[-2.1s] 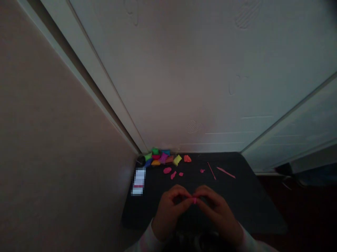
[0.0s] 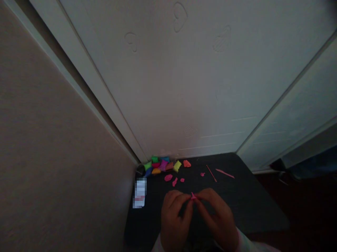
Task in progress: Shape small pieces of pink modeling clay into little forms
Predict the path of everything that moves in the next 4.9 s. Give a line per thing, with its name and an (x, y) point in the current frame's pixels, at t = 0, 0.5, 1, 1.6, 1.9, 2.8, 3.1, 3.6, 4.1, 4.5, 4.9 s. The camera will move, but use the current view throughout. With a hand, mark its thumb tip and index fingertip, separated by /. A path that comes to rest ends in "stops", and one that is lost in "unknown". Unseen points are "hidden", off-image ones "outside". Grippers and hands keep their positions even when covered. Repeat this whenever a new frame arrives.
small pink clay piece: (193, 197) (192, 186) (192, 180) stops
left hand: (190, 200)/(193, 200) (187, 188)/(191, 189) (188, 183)/(191, 183) (187, 185)/(189, 187) (186, 184)/(190, 185) (187, 184)/(190, 182) stops
right hand: (197, 203)/(194, 202) (195, 190)/(193, 190) (195, 184)/(193, 184) (193, 185)/(192, 187) (194, 185)/(193, 187) (195, 185)/(193, 185) (195, 185)/(192, 184) (195, 185)/(192, 185) stops

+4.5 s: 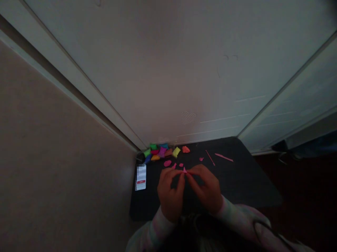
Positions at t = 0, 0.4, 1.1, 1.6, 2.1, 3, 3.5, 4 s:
small pink clay piece: (184, 171) (184, 171) (184, 171) (185, 175) (186, 177) (189, 179) (190, 184) (190, 184)
left hand: (180, 173)/(183, 174) (181, 173)/(183, 173) (180, 173)/(183, 173) (184, 172)/(185, 172) (182, 171)/(186, 176) (186, 180)/(187, 179) (190, 185)/(189, 184) (190, 185)/(188, 182)
right hand: (189, 175)/(186, 176) (188, 175)/(185, 176) (188, 175)/(185, 173) (189, 176)/(186, 178) (187, 178)/(186, 178) (189, 180)/(188, 179) (190, 186)/(189, 184) (189, 185)/(189, 184)

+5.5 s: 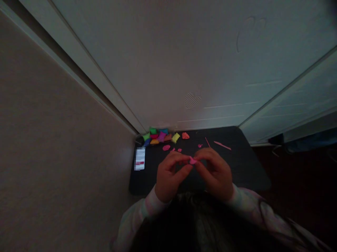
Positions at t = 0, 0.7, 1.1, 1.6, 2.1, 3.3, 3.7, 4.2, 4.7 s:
left hand: (192, 166)/(193, 161) (182, 161)/(187, 161) (191, 162)/(192, 165) (191, 164)/(190, 164) (187, 160)/(188, 162) (192, 161)/(194, 162) (187, 160)/(191, 162) stops
right hand: (195, 161)/(192, 162) (193, 165)/(189, 161) (193, 159)/(189, 160) (191, 159)/(190, 157) (190, 161)/(190, 157) (197, 161)/(195, 160) (196, 160)/(192, 155) (193, 160)/(190, 159) (193, 159)/(189, 160)

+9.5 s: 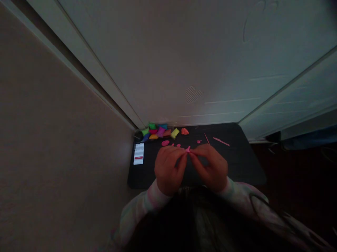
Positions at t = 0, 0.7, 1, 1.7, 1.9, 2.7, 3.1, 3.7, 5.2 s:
left hand: (184, 153)/(187, 152) (184, 153)/(186, 152) (184, 153)/(190, 150) (184, 152)/(187, 151) (184, 153)/(187, 153) (184, 152)/(188, 151) (182, 147)/(185, 143) (187, 149)/(186, 148) (182, 147)/(182, 148)
right hand: (191, 154)/(187, 155) (192, 153)/(188, 153) (191, 153)/(188, 153) (191, 153)/(188, 154) (191, 153)/(188, 154) (191, 154)/(189, 155) (192, 146)/(189, 149) (190, 152)/(187, 149) (188, 152)/(187, 153)

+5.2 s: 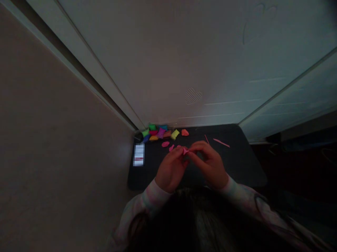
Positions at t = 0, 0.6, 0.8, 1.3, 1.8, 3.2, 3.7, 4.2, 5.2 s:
small pink clay piece: (185, 151) (186, 153) (186, 153) (187, 151) (186, 151) (203, 147) stops
small round pink clay lump: (179, 146) (179, 146) (179, 146) (179, 146) (179, 146) (179, 146) (179, 146) (176, 145) (193, 169)
left hand: (183, 148)/(183, 149) (185, 151)/(182, 146) (186, 152)/(182, 147) (186, 153)/(183, 146) (186, 153)/(184, 147) (166, 150)/(165, 149) (158, 152)/(157, 152) (154, 155)/(153, 156) (196, 169)/(192, 173)
right hand: (189, 153)/(188, 154) (191, 155)/(188, 153) (189, 156)/(187, 155) (189, 155)/(187, 154) (188, 153)/(186, 153) (208, 144)/(209, 142) unknown

